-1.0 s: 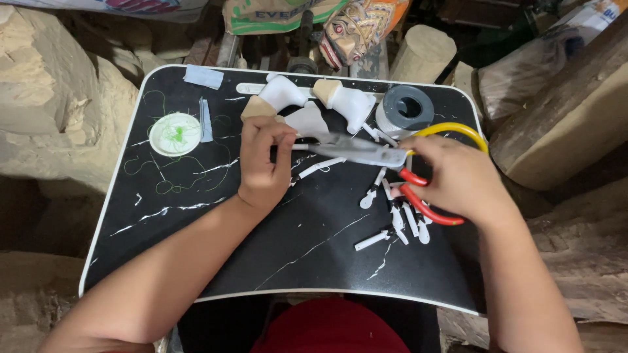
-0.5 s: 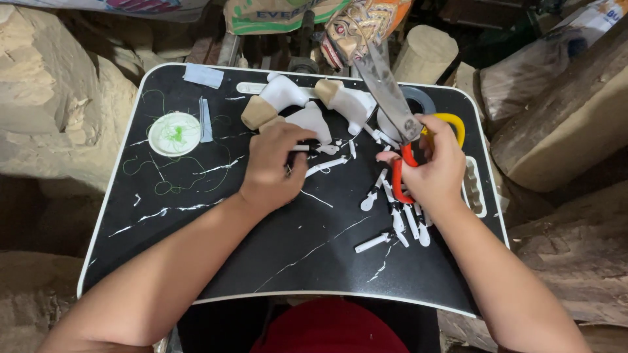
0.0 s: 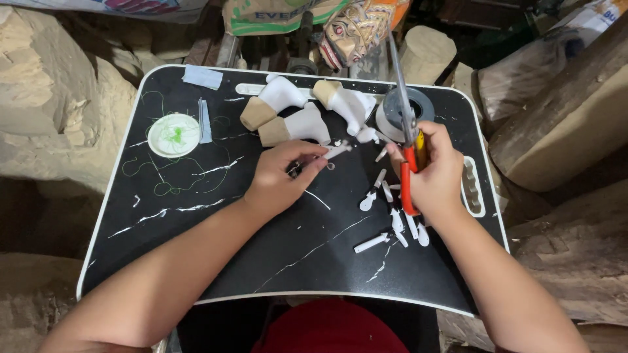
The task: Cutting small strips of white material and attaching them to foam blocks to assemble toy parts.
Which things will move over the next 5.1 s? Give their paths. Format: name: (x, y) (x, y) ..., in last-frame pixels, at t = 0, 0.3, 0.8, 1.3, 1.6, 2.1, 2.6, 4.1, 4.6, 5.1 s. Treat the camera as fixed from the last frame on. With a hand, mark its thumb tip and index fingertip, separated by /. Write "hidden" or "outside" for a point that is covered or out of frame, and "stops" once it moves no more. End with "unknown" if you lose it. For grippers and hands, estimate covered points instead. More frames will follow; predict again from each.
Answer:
scissors with red and yellow handles: (409, 142) (391, 162) (362, 177) (365, 176) (365, 176) (364, 177) (363, 177) (359, 179) (356, 186) (355, 188)
white jointed toy arm: (322, 158) (336, 181) (349, 193) (340, 194) (339, 196) (340, 197) (340, 198) stops
left hand: (326, 162)/(327, 152) (342, 183)/(332, 168) (347, 190)/(344, 187) (338, 183)/(343, 182) (333, 182)/(340, 179) (334, 193)/(343, 184) (338, 193)/(347, 180) (338, 185)/(338, 167) (328, 185)/(324, 140) (333, 185)/(316, 149)
right hand: (389, 147)/(410, 131) (366, 180)/(382, 146) (353, 191)/(357, 169) (353, 189)/(358, 169) (355, 189)/(359, 168) (355, 193)/(357, 166) (356, 194)/(357, 166) (357, 193)/(357, 169) (355, 199)/(354, 177) (355, 202)/(351, 175)

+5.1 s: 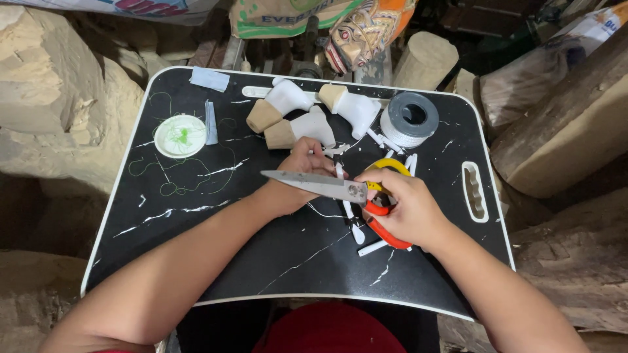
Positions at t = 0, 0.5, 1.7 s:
scissors with red and yellow handles: (359, 193) (362, 187) (379, 168)
left hand: (336, 190)/(320, 154) (335, 179)/(324, 151) (339, 182)/(339, 181)
right hand: (359, 207)/(355, 180) (361, 205)/(358, 176) (365, 195)/(376, 156)

